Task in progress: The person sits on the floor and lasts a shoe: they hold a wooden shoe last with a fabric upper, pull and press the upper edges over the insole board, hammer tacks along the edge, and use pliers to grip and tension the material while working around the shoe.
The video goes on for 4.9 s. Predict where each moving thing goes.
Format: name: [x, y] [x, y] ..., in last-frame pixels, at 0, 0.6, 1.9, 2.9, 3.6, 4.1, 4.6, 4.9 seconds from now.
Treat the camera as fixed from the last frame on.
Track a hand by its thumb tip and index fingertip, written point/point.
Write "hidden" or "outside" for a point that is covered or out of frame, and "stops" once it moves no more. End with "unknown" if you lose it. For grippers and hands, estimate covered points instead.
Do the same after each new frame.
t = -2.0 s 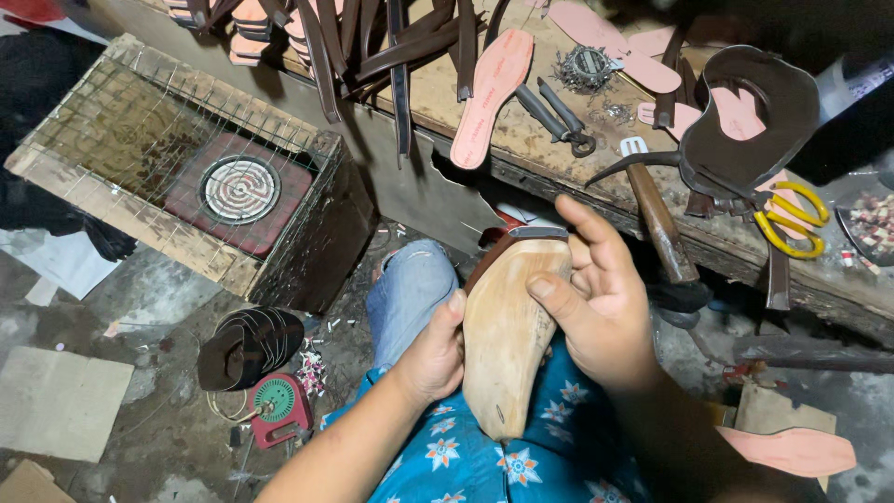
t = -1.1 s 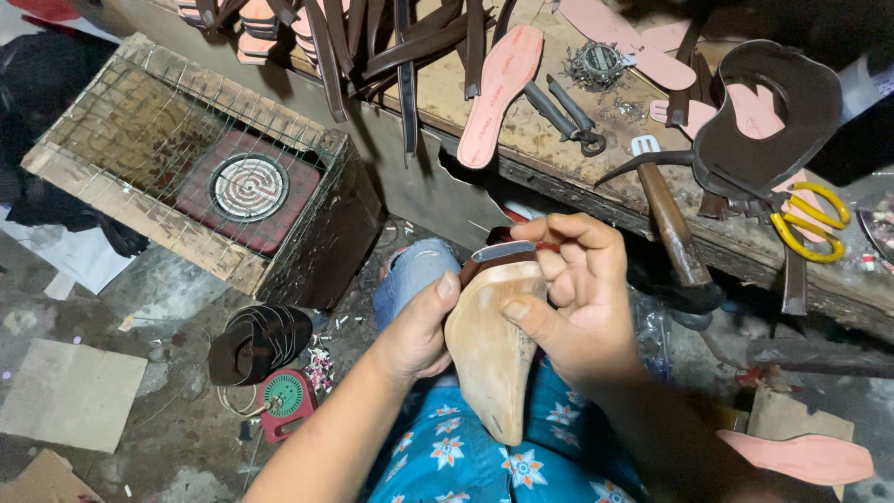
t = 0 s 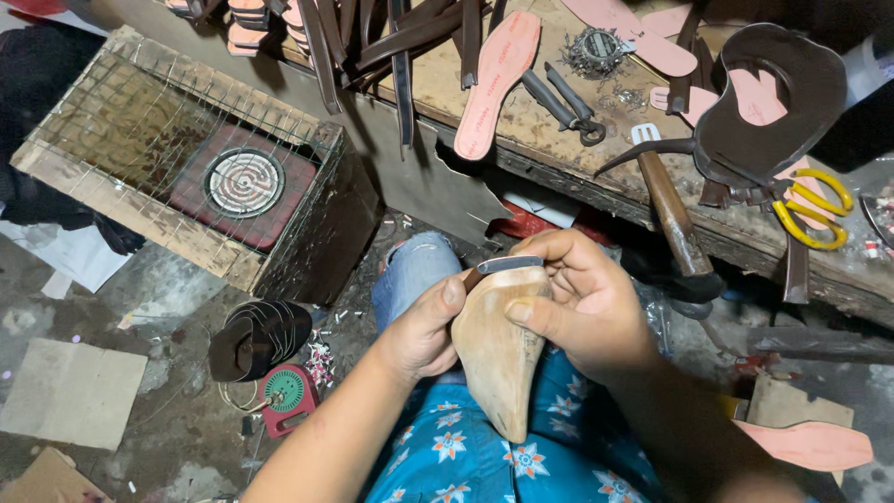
wooden shoe last: [499, 347] [510, 329] [490, 292] [492, 263] [495, 261] [495, 262] [497, 276] [496, 277]
pink insole board: [500, 265] [526, 286] [494, 274] [495, 269] [496, 269] [498, 269] [497, 275] [496, 276]
small metal tack: hidden hidden hidden hidden hidden [627, 143] [578, 286] [571, 284]
left hand: [452, 282]/[522, 272] [532, 340]/[529, 256] [548, 322]/[567, 281] [547, 313]/[565, 273] [550, 314]/[567, 273] [550, 313]/[568, 271] [557, 320]/[566, 281] [555, 319]/[548, 276]
right hand: [521, 311]/[521, 259] [570, 313]/[561, 265] [575, 316]/[584, 294] [627, 102]/[622, 98] [616, 100]/[625, 94] [636, 145]/[630, 141] [585, 294]/[584, 292] [577, 293]/[576, 289]

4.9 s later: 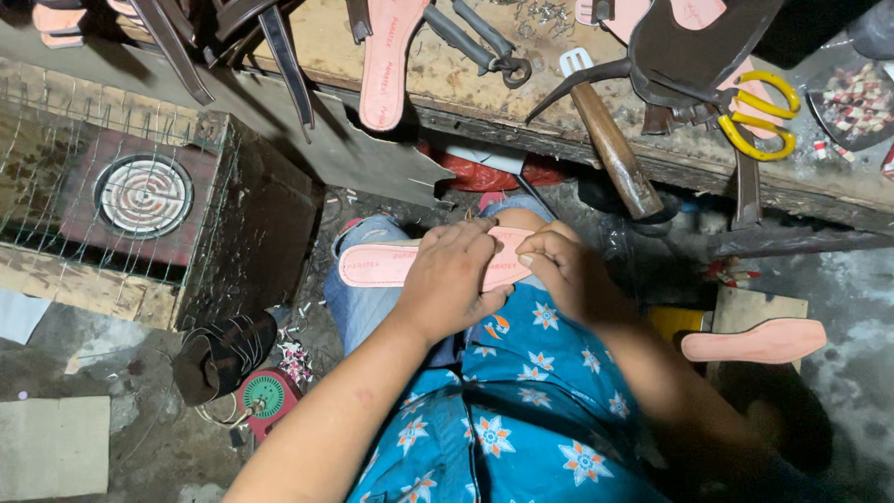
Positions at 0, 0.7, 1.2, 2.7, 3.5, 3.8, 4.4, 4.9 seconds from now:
wooden shoe last: [436, 263] [434, 258] [438, 259] [441, 261] [439, 257] [460, 260] [334, 290] [381, 311]
pink insole board: [436, 261] [437, 262] [438, 261] [441, 260] [439, 256] [445, 241] [291, 196] [379, 224]
wooden-handled cobbler's hammer: [608, 140] [608, 140] [608, 140] [603, 297] [597, 227] [610, 201] [594, 96] [597, 112]
left hand: [506, 295]/[491, 250] [504, 292]/[494, 251] [505, 295]/[494, 254] [508, 291]/[494, 248] [485, 258]/[492, 220] [473, 279]/[478, 219] [311, 219]/[307, 190] [372, 262]/[356, 193]
right hand: [527, 259]/[525, 254] [515, 261]/[518, 253] [567, 215]/[586, 187] [580, 329]/[587, 322] [600, 272]/[596, 240] [615, 251]/[643, 202] [597, 144]/[624, 111] [490, 263]/[492, 195]

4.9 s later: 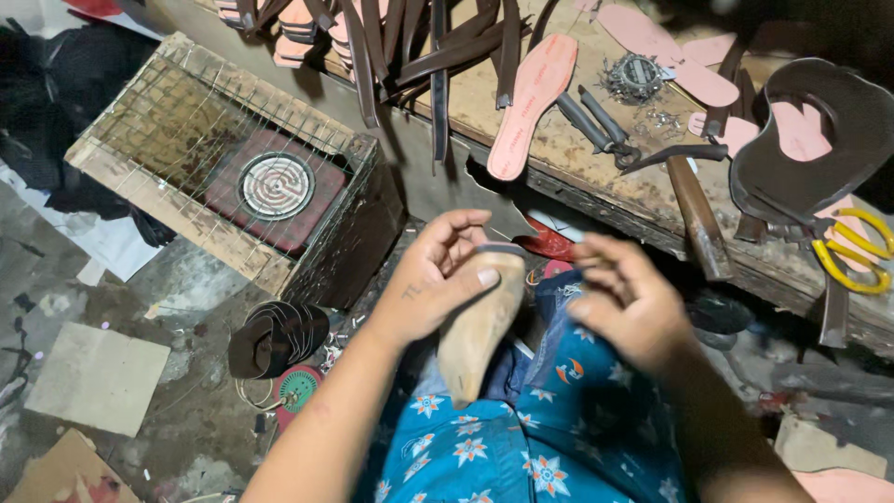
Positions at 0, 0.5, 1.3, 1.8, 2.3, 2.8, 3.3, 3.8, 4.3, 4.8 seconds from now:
wooden shoe last: [481, 321] [524, 283] [150, 302] [256, 221] [253, 216] [255, 212] [258, 176] [260, 181] [248, 203] [154, 323]
left hand: [489, 277]/[486, 220] [455, 379]/[452, 326] [149, 351]/[172, 341] [238, 271]/[247, 270] [239, 266]/[246, 267] [237, 259]/[247, 264] [238, 208]/[242, 206] [237, 224]/[240, 215] [218, 249]/[236, 248] [159, 353]/[168, 342]
right hand: [577, 311]/[591, 252] [582, 244]/[583, 237] [661, 304]/[671, 303] [676, 301]/[688, 305] [682, 304]/[694, 305] [684, 305]/[696, 308] [682, 307]/[695, 309] [665, 298]/[681, 303] [618, 285]/[629, 274] [675, 269]/[686, 269]

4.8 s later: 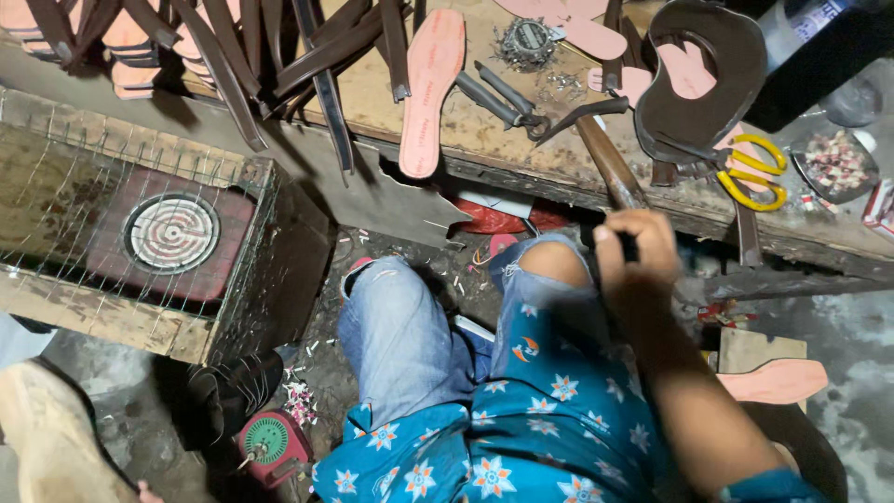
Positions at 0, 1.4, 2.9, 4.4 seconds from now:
wooden shoe last: [56, 436] [462, 303] [510, 334] [510, 334]
dark shoe upper with brown trim: [701, 84] [701, 84] [528, 271] [456, 306]
left hand: [73, 469]/[84, 449] [398, 340]/[392, 306] [462, 352]/[403, 234] [354, 322]/[352, 284]
right hand: [607, 232]/[617, 230] [658, 155]/[688, 135] [632, 226]/[614, 220] [561, 337]/[534, 316]

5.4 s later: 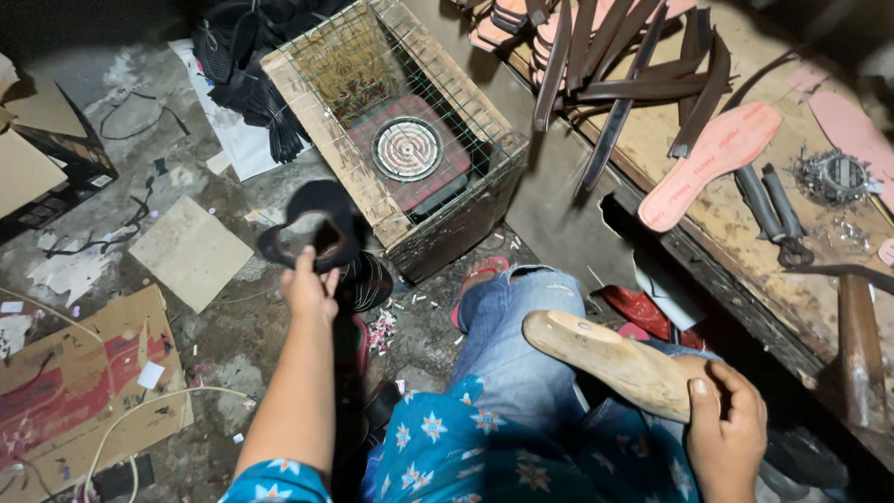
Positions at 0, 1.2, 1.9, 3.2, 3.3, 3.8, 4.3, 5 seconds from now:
dark shoe upper with brown trim: [310, 231] [394, 152] [412, 158] [379, 131] [390, 134] [403, 150] [297, 198] [657, 362]
left hand: [308, 242]/[304, 248] [371, 184]/[367, 176] [376, 185]/[380, 181] [348, 158]/[363, 155] [360, 159]/[368, 158] [369, 179]/[369, 174] [254, 268]/[280, 244] [579, 358]/[595, 320]
right hand: [698, 384]/[713, 373] [703, 375]/[703, 363] [701, 375]/[700, 365] [700, 372]/[695, 363] [699, 370]/[695, 361] [696, 370]/[692, 362] [717, 378]/[711, 361] [779, 419]/[777, 399]

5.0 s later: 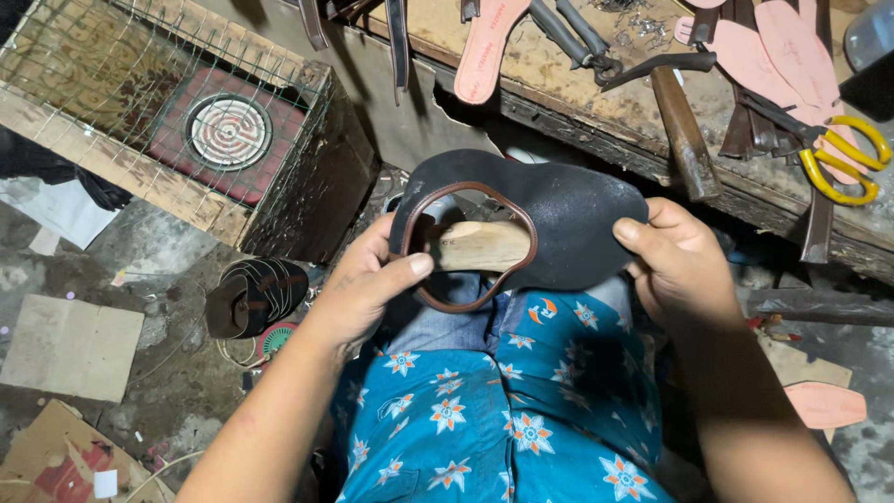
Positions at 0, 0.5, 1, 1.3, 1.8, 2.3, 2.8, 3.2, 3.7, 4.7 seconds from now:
wooden shoe last: [489, 246] [489, 246] [491, 243] [490, 247] [522, 254] [520, 252] [521, 250] [520, 249] [519, 254] [532, 316]
dark shoe upper with brown trim: [517, 228] [499, 234] [505, 248] [504, 251] [536, 253] [536, 254] [533, 255] [531, 253] [532, 252] [537, 259]
left hand: [425, 261]/[437, 218] [381, 218]/[388, 235] [407, 239]/[412, 247] [403, 246]/[410, 247] [428, 252]/[434, 239] [432, 241]/[440, 240] [437, 245]/[443, 244] [433, 243]/[432, 234] [437, 255]/[432, 226] [567, 206]/[554, 167]
right hand: [625, 226]/[620, 210] [614, 214]/[607, 213] [599, 238]/[602, 245] [595, 243]/[594, 247] [635, 250]/[634, 251] [632, 251]/[636, 253] [631, 252]/[633, 255] [629, 252]/[632, 255] [629, 252]/[631, 255] [556, 132]/[561, 130]

